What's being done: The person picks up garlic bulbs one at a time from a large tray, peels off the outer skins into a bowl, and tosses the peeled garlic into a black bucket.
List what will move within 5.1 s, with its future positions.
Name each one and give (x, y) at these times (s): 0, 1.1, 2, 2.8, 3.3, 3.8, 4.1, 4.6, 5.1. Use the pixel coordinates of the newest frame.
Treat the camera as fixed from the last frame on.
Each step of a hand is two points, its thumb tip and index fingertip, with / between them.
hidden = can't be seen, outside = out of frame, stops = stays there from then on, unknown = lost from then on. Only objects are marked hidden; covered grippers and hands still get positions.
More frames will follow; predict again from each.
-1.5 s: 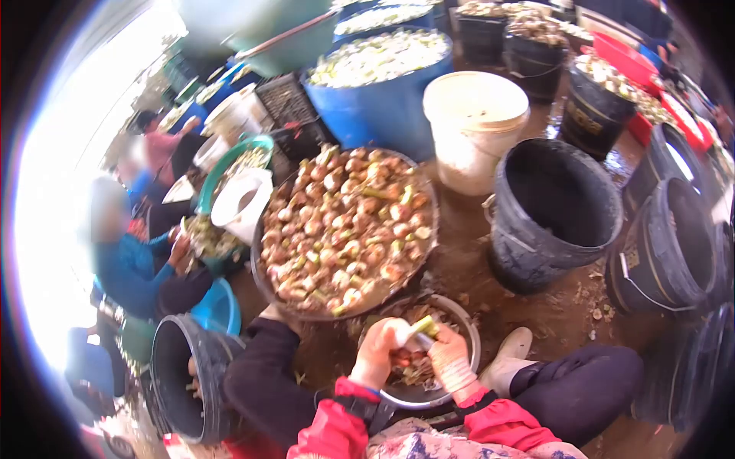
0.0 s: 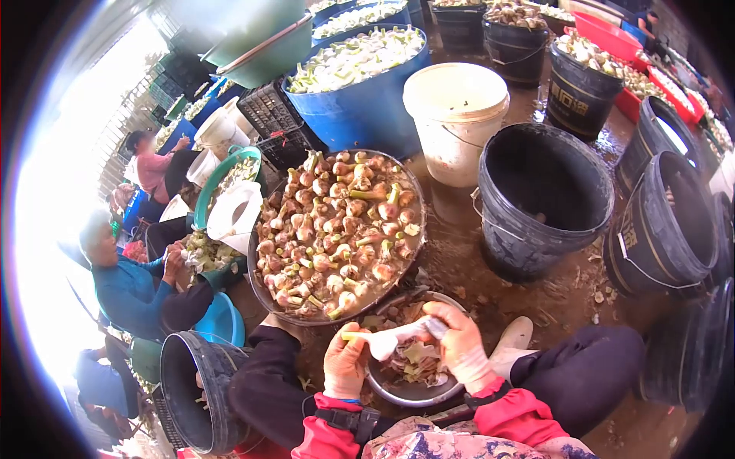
small peeling knife: (434, 327) (408, 344) (420, 341) (418, 341) (415, 343) (406, 347) (408, 347) (412, 348) (416, 348)
garlic bulb: hidden hidden (404, 342) (398, 348) (391, 340) (382, 341) (376, 340) (374, 375) (393, 358)
left hand: (365, 342)/(361, 328) (395, 255)/(381, 253) (422, 358)/(397, 324) (398, 348)/(388, 317) (372, 316)/(389, 317) (388, 339)/(370, 331) (389, 347)/(369, 323) (365, 362)/(378, 351) (397, 351)/(379, 328)
right hand: (432, 323)/(427, 309) (415, 348)/(403, 334) (413, 337)/(410, 314) (413, 338)/(407, 330) (416, 340)/(410, 330) (397, 350)/(392, 340) (394, 364)/(385, 356) (429, 339)/(430, 332) (415, 347)/(408, 323)

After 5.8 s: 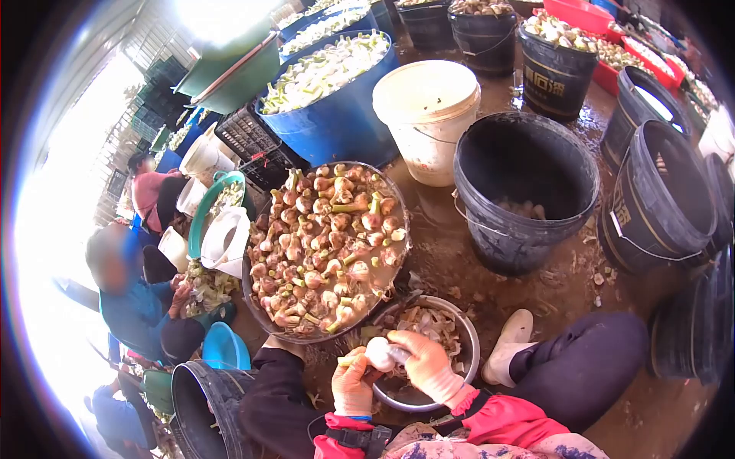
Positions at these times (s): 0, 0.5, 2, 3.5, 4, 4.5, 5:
small peeling knife: (399, 353) (401, 351) (408, 328) (408, 348) (394, 361) (421, 338) (398, 350)
garlic bulb: hidden hidden (385, 273) (382, 351) (374, 344) (369, 368) (383, 360)
left hand: (358, 358)/(363, 351) (367, 365)/(364, 354) (385, 258)/(386, 256) (355, 343)/(374, 336) (344, 323)/(350, 322) (356, 349)/(369, 343) (395, 358)/(379, 339)
right hand: (396, 353)/(393, 334) (405, 349)/(396, 329) (417, 328)/(411, 318) (401, 346)/(392, 328) (392, 363)/(388, 355) (416, 340)/(410, 337) (399, 355)/(387, 334)

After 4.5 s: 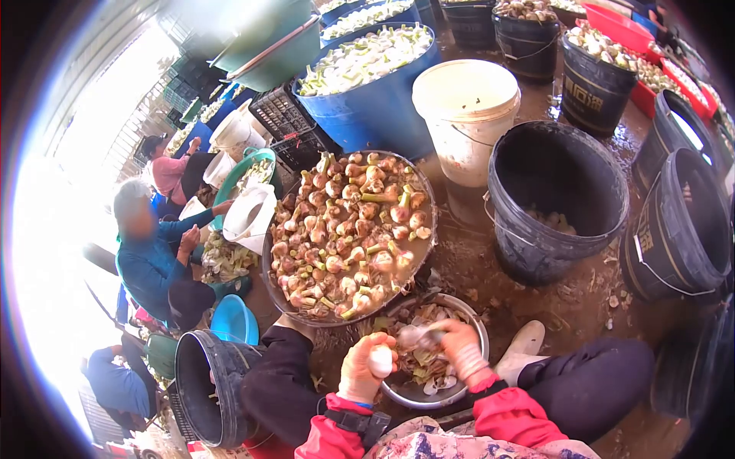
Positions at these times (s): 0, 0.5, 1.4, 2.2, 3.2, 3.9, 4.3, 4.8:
small peeling knife: (434, 336) (411, 345) (411, 343) hidden (434, 317) (422, 345) (407, 353) (408, 355)
garlic bulb: (380, 359) (395, 353) (396, 349) (405, 234) hidden hidden hidden hidden
garlic bulb: hidden hidden hidden hidden (407, 309) (390, 340) stops
left hand: (369, 339)/(383, 335) (408, 352)/(393, 332) (391, 339)/(386, 334) (393, 227)/(406, 232) (394, 304)/(400, 294) (376, 327)/(391, 323) (363, 317)/(388, 318) (395, 336)/(385, 321)
right hand: (429, 338)/(424, 334) (411, 350)/(402, 328) (412, 344)/(403, 326) (422, 359)/(409, 352) (440, 318)/(435, 296) (422, 344)/(411, 324) (403, 352)/(400, 342) (412, 354)/(405, 348)

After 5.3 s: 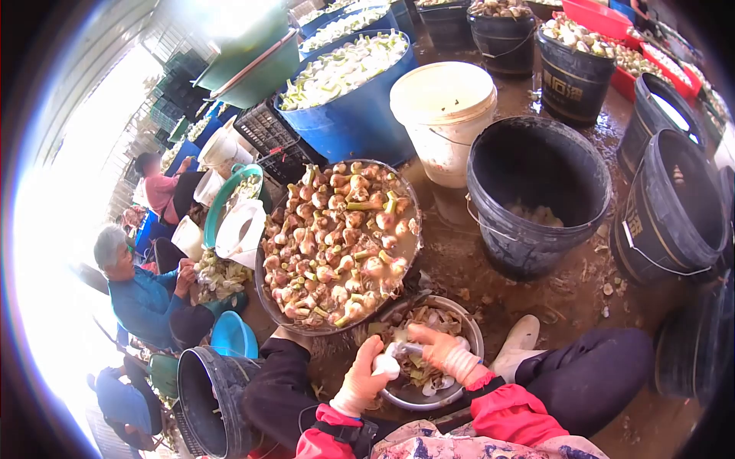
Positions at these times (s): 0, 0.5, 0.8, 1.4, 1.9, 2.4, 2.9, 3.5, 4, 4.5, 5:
small peeling knife: (412, 349) (429, 326) (411, 350) (410, 342) (418, 325) (410, 352) (406, 345) (409, 344) (459, 317) (435, 327) (413, 335)
garlic bulb: (386, 366) (399, 351) (381, 331) hidden hidden hidden hidden hidden hidden hidden hidden
garlic bulb: hidden hidden hidden hidden (385, 315) (398, 353) (383, 348) (374, 341) (351, 362) (385, 258) hidden
left hand: (391, 373)/(376, 338) (395, 365)/(399, 352) (386, 343)/(388, 339) (403, 262)/(408, 254) (375, 320)/(377, 303) (404, 361)/(389, 333) (373, 349)/(380, 331) (360, 330)/(371, 326) (331, 352)/(345, 348) (384, 257)/(389, 251) (401, 258)/(393, 247)
right hand: (418, 348)/(413, 328) (427, 320)/(424, 308) (423, 347)/(411, 338) (404, 338)/(403, 331) (411, 321)/(410, 311) (408, 351)/(397, 331) (400, 342)/(396, 334) (403, 344)/(397, 337) (452, 317)/(453, 303) (415, 360)/(403, 349) (418, 337)/(410, 330)

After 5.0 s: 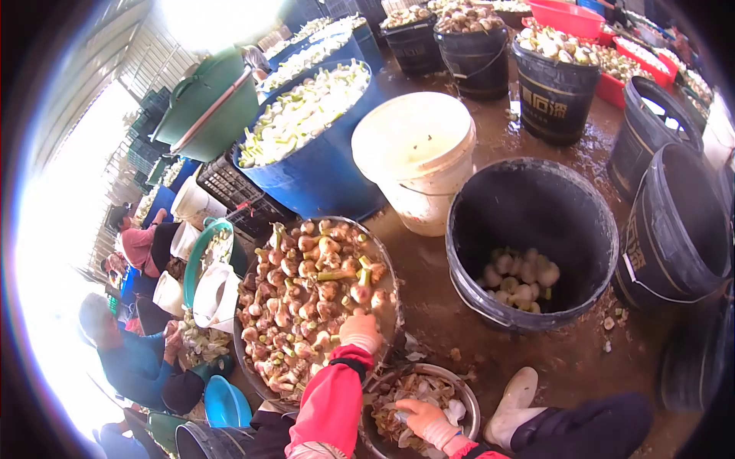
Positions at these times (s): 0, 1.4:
small peeling knife: (402, 414) (397, 430)
left hand: (380, 334)/(371, 322) (372, 440)/(368, 426)
right hand: (407, 417)/(399, 408) (394, 431)/(388, 412)

